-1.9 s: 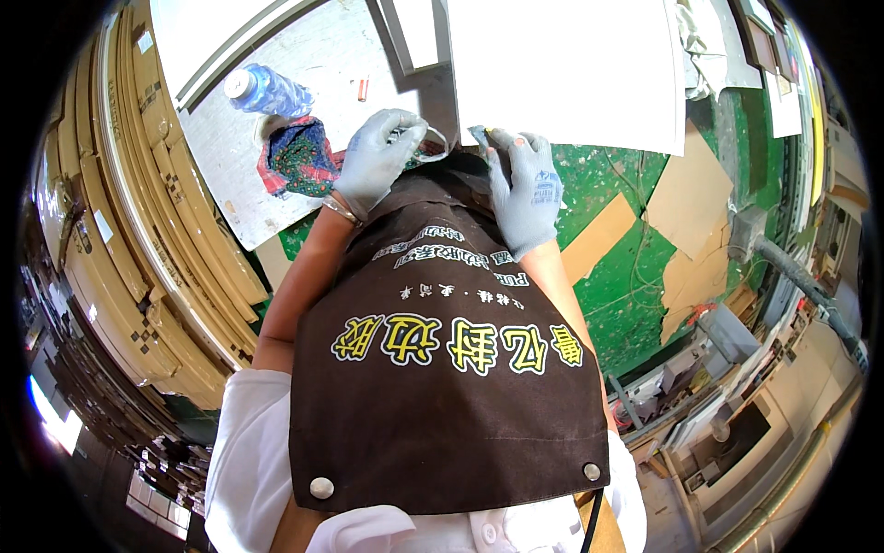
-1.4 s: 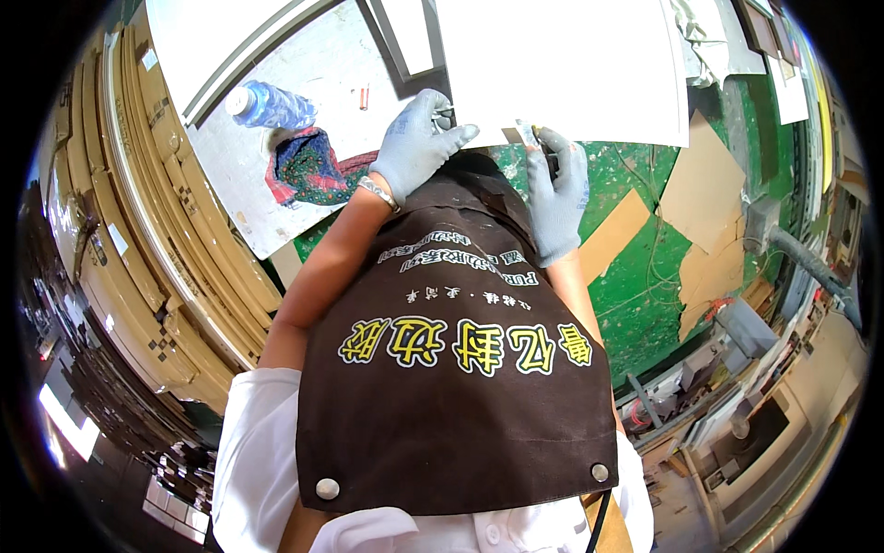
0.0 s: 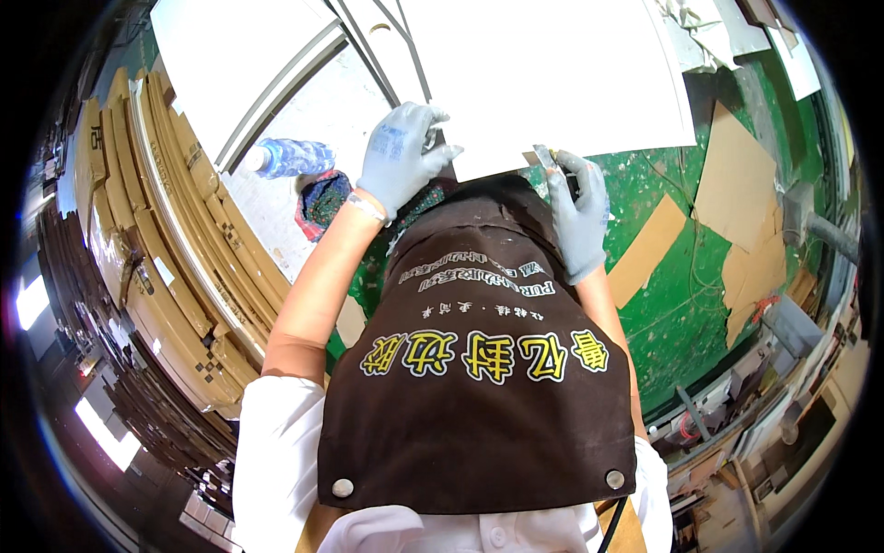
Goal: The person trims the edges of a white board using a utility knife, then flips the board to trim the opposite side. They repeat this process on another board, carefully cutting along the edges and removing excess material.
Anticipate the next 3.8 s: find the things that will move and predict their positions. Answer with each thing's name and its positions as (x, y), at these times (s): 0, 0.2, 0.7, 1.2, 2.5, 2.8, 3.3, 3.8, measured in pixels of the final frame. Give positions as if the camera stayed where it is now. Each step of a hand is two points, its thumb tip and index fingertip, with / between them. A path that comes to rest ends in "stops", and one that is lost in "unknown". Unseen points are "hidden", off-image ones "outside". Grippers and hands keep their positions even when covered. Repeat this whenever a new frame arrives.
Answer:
utility knife blade: (546, 159) (539, 156) (539, 157) (541, 158) (580, 226) (655, 276) hidden hidden
thin white strip of edge film: (434, 135) (427, 100) (423, 99) hidden (541, 234) (651, 270) hidden hidden
small orange-wrapped crayon: (375, 140) (375, 140) (375, 140) (375, 140) (375, 140) (375, 140) (403, 184) (429, 179)
left hand: (456, 140)/(440, 119) (433, 77)/(420, 69) (442, 78)/(415, 67) (451, 83)/(431, 110) (426, 217)/(456, 214) (399, 140)/(374, 126) (413, 174)/(391, 172) (427, 183)/(420, 174)
right hand: (554, 171)/(558, 159) (550, 169)/(552, 157) (549, 169)/(552, 158) (551, 169)/(555, 157) (578, 234)/(585, 228) (657, 279)/(651, 294) (606, 325)/(608, 330) (626, 272)/(625, 273)

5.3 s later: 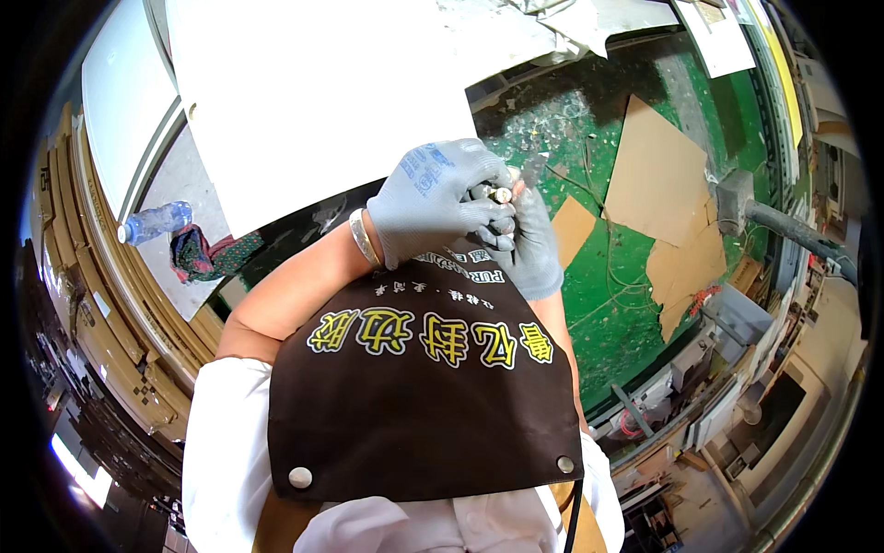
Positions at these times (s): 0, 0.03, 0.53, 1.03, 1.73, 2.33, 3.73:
utility knife blade: (533, 169) (535, 170) (545, 166) hidden hidden hidden (502, 188)
small orange-wrapped crayon: (500, 195) (507, 196) (503, 180) (461, 55) (446, 44) hidden hidden
left hand: (501, 207)/(503, 185) (507, 208)/(508, 186) (471, 164)/(468, 144) (331, 34)/(308, 10) (370, 34)/(341, 9) (422, 244)/(429, 224) (422, 270)/(428, 263)
right hand: (520, 177)/(488, 177) (527, 179)/(491, 179) (534, 172)/(516, 168) (492, 49)/(488, 54) (485, 6)/(494, 1) (449, 228)/(448, 226) (522, 219)/(519, 193)

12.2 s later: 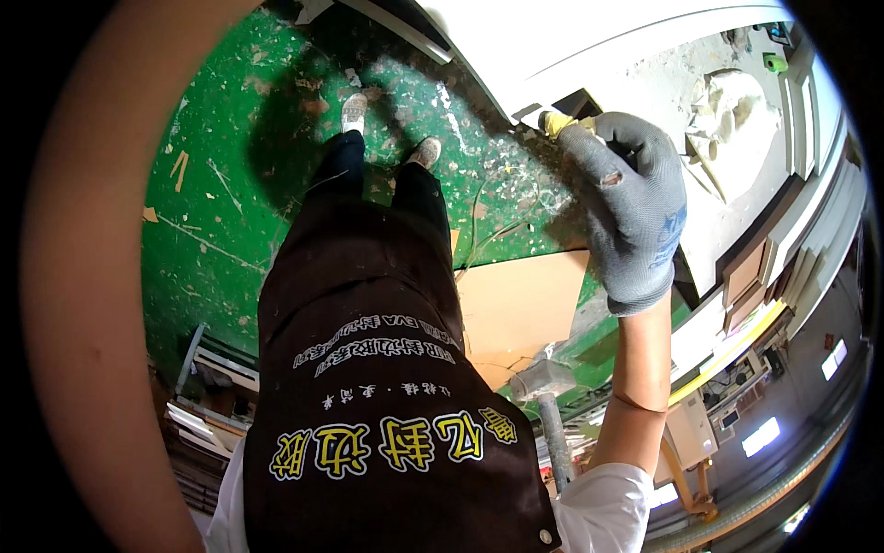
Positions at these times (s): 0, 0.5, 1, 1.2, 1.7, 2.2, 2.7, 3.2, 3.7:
utility knife blade: (530, 118) (537, 121) (541, 114) (534, 116) (534, 124) (554, 108) (519, 126) (529, 115) (526, 100)
right hand: (588, 172)/(563, 139) (570, 157)/(547, 136) (588, 161)/(565, 129) (570, 149)/(554, 120) (560, 155)/(562, 138) (586, 181)/(575, 127) (528, 179)/(535, 138) (566, 173)/(541, 117) (555, 176)/(542, 116)

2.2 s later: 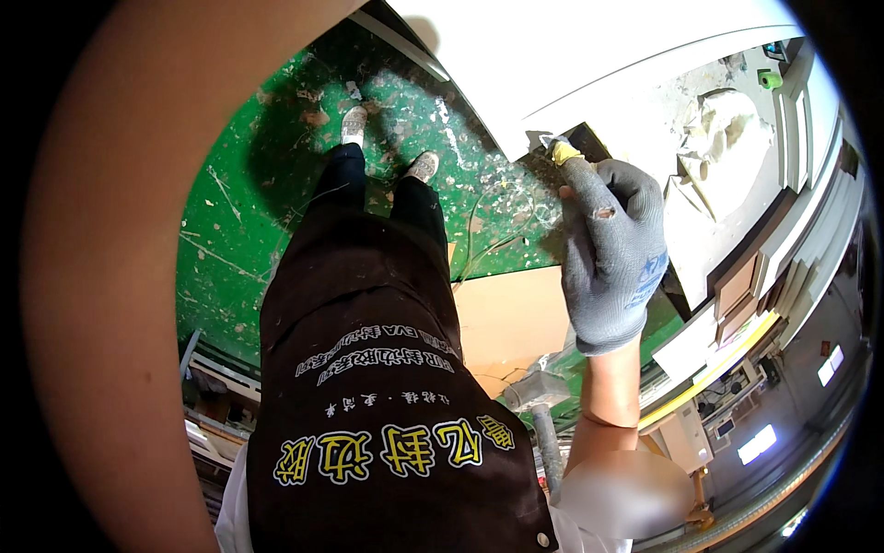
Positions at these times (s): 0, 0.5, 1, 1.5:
utility knife blade: (547, 141) (514, 157) (524, 148) (521, 133)
right hand: (576, 210)/(566, 161) (521, 207)/(529, 169) (557, 201)/(535, 150) (547, 205)/(535, 151)

